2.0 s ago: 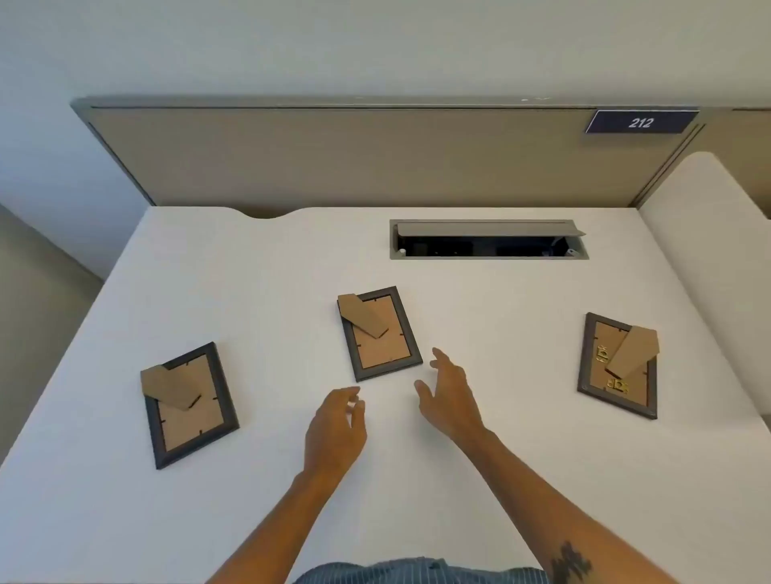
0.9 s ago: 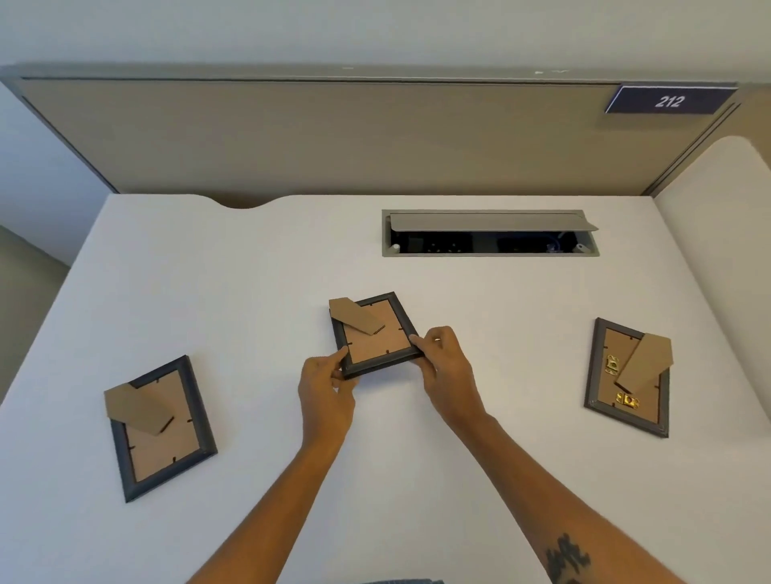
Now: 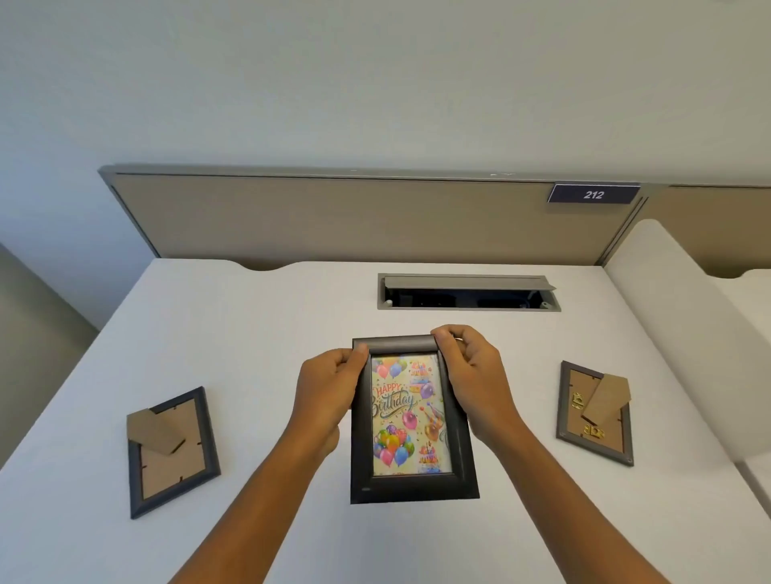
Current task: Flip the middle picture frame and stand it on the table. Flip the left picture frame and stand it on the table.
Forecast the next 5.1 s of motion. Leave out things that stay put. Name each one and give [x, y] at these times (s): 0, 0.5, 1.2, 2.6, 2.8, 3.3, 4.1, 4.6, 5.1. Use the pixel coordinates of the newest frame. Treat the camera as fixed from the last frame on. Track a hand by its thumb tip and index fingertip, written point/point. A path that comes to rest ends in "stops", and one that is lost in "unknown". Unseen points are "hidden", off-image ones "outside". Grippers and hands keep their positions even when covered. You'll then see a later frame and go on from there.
black picture frame with birthday picture: [410, 415] [430, 435] [452, 448] [459, 426] stops
left hand: [360, 344]/[367, 361] [395, 385]/[383, 372] [409, 430]/[418, 417] [442, 386]/[444, 366] [442, 385]/[442, 368] [433, 403]/[416, 375] [295, 430]/[259, 387] [160, 473]/[119, 432] [139, 507]/[87, 487]
right hand: [443, 332]/[437, 336] [462, 362]/[462, 357] [474, 461]/[462, 439] [508, 404]/[484, 410] [508, 400]/[483, 407] [514, 399]/[513, 401] [388, 411]/[408, 357] [251, 444]/[265, 387] [198, 479]/[224, 441]

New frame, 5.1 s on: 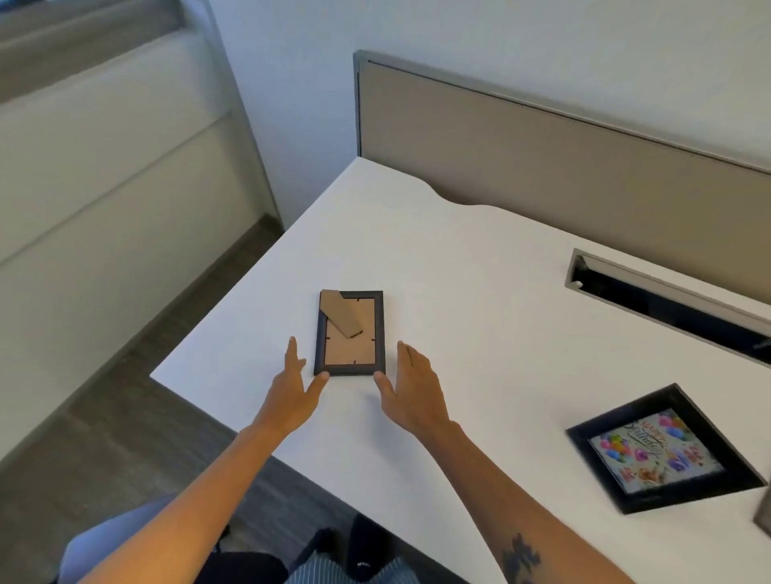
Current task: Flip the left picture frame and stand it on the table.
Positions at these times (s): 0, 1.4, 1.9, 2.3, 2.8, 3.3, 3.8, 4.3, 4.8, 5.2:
brown picture frame with donut picture: [351, 332] [368, 338] [452, 409] [513, 449] [558, 463] [585, 455] [585, 433] [550, 406] [542, 398] [538, 395]
left hand: [329, 372]/[295, 336] [335, 296]/[328, 298] [425, 316]/[431, 340] [489, 355]/[496, 373] [534, 386]/[547, 390] [547, 391]/[567, 389] [569, 363]/[576, 363] [551, 344]/[559, 350] [554, 337]/[557, 346] [550, 336]/[557, 345]
right hand: [377, 373]/[398, 350] [395, 298]/[391, 285] [499, 330]/[492, 334] [585, 380]/[555, 395] [636, 481]/[582, 474] [642, 510]/[632, 462] [710, 489]/[617, 429] [634, 412]/[584, 395] [616, 405]/[568, 390] [611, 402]/[563, 390]

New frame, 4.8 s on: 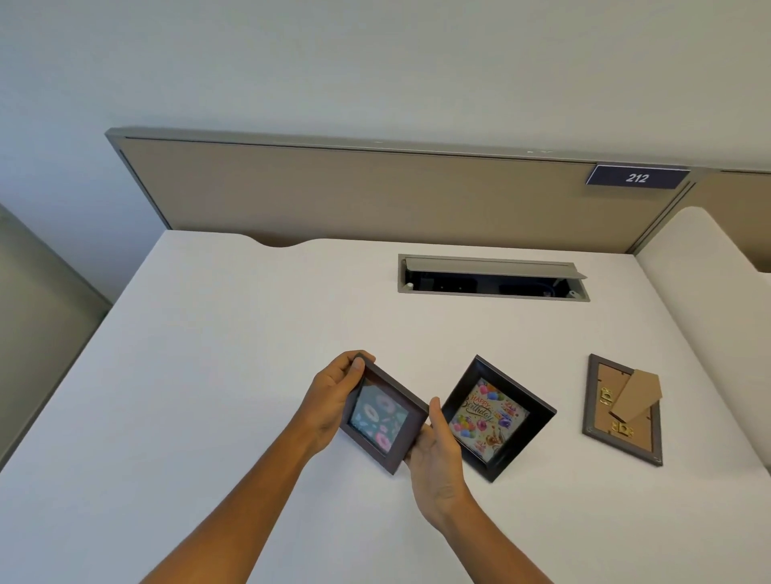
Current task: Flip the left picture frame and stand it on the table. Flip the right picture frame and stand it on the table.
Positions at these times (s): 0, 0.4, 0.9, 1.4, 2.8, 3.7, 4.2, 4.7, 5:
black picture frame with flower pot picture: [623, 408] [623, 408] [623, 408] [623, 408] [623, 408] [616, 406] [634, 411] [657, 461] [636, 475]
left hand: [362, 359]/[374, 363] [366, 356]/[378, 361] [364, 353]/[377, 357] [357, 376]/[337, 347] [663, 458]/[623, 395] [611, 452]/[596, 409] [611, 420]/[611, 402] [670, 395]/[656, 394] [644, 393]/[639, 393]
right hand: [431, 399]/[400, 398] [431, 395]/[401, 397] [431, 392]/[400, 395] [437, 412]/[422, 401] [648, 435]/[661, 408] [654, 465]/[652, 429] [667, 443]/[675, 425] [740, 430]/[738, 434] [736, 429]/[718, 430]

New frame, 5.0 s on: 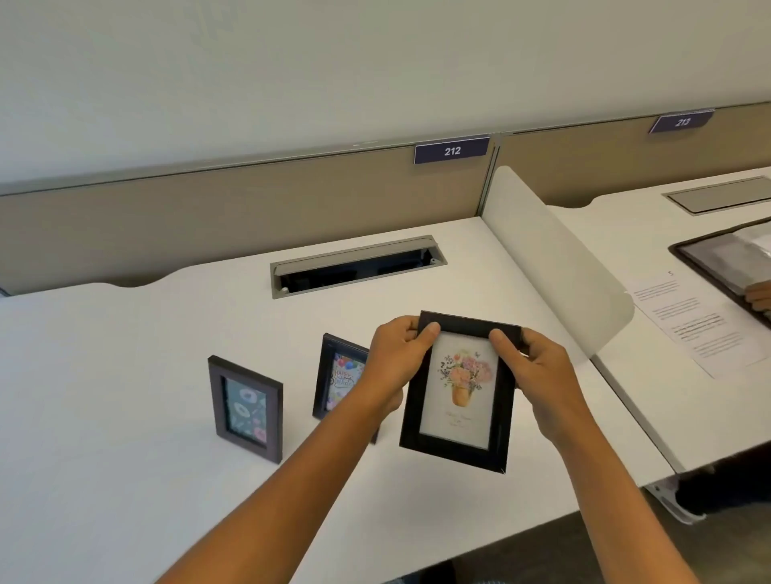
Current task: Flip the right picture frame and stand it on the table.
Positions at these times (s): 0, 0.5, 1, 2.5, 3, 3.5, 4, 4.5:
black picture frame with flower pot picture: [461, 391] [428, 404] [431, 398] [478, 374] [476, 364] stops
left hand: [434, 321]/[436, 322] [395, 332]/[401, 331] [391, 339]/[400, 327] [463, 369]/[456, 324] [465, 362]/[453, 318] [463, 368]/[449, 328] [473, 344]/[439, 309] [404, 324]/[373, 282]
right hand: [497, 328]/[492, 333] [463, 342]/[455, 346] [468, 346]/[436, 370] [510, 344]/[487, 352] [509, 335]/[489, 341] [508, 340]/[489, 348] [518, 338]/[519, 332] [433, 331]/[450, 296]

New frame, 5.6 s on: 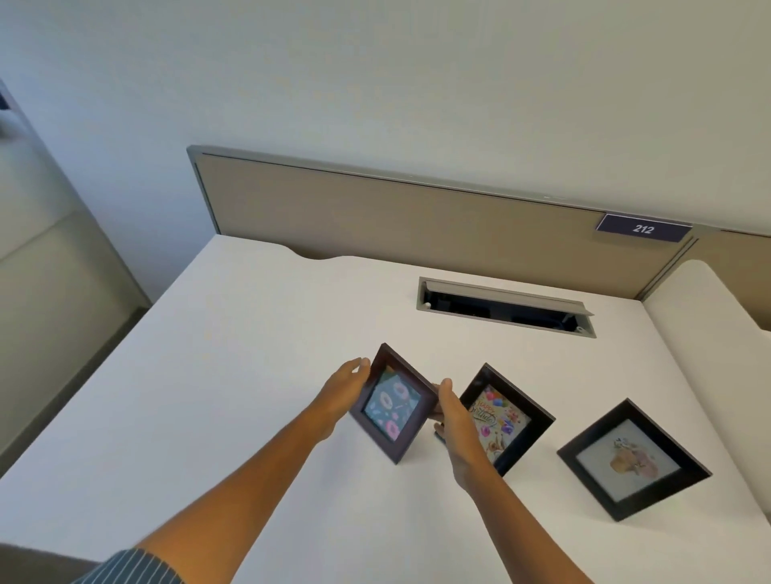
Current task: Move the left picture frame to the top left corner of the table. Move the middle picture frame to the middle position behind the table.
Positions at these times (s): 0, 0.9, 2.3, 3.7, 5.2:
brown picture frame with donut picture: [393, 403] [375, 383] [223, 238] stops
left hand: [366, 359]/[363, 359] [349, 349]/[356, 359] [192, 225]/[199, 233] [237, 292]/[206, 277] [487, 376]/[479, 375]
right hand: [442, 380]/[421, 389] [423, 351]/[395, 366] [238, 191]/[228, 224] [286, 282]/[299, 259] [544, 409]/[529, 414]

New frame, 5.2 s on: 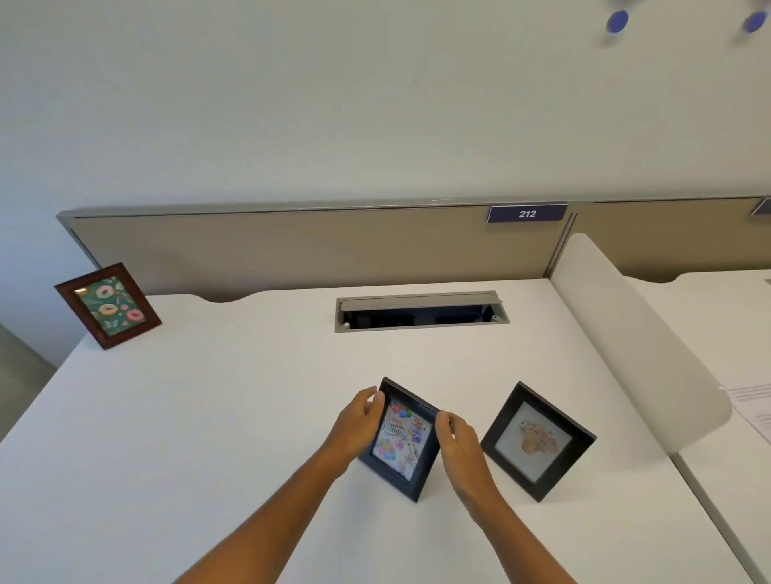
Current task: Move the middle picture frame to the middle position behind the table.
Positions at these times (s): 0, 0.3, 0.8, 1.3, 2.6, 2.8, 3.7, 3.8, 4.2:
black picture frame with birthday picture: [402, 440] [402, 439] [400, 438] [354, 401] [299, 290] [300, 290] [304, 294] [304, 293] [299, 289]
left hand: [382, 391]/[381, 389] [379, 394]/[386, 408] [373, 397]/[380, 407] [317, 376]/[326, 384] [271, 276]/[274, 283] [273, 277]/[275, 283] [277, 283]/[279, 288] [278, 285]/[276, 288] [284, 304]/[263, 289]
right hand: [439, 412]/[435, 417] [444, 414]/[424, 424] [444, 407]/[418, 420] [392, 360]/[369, 375] [320, 258]/[311, 275] [322, 259]/[311, 274] [324, 260]/[319, 281] [324, 261]/[323, 280] [334, 301]/[348, 284]

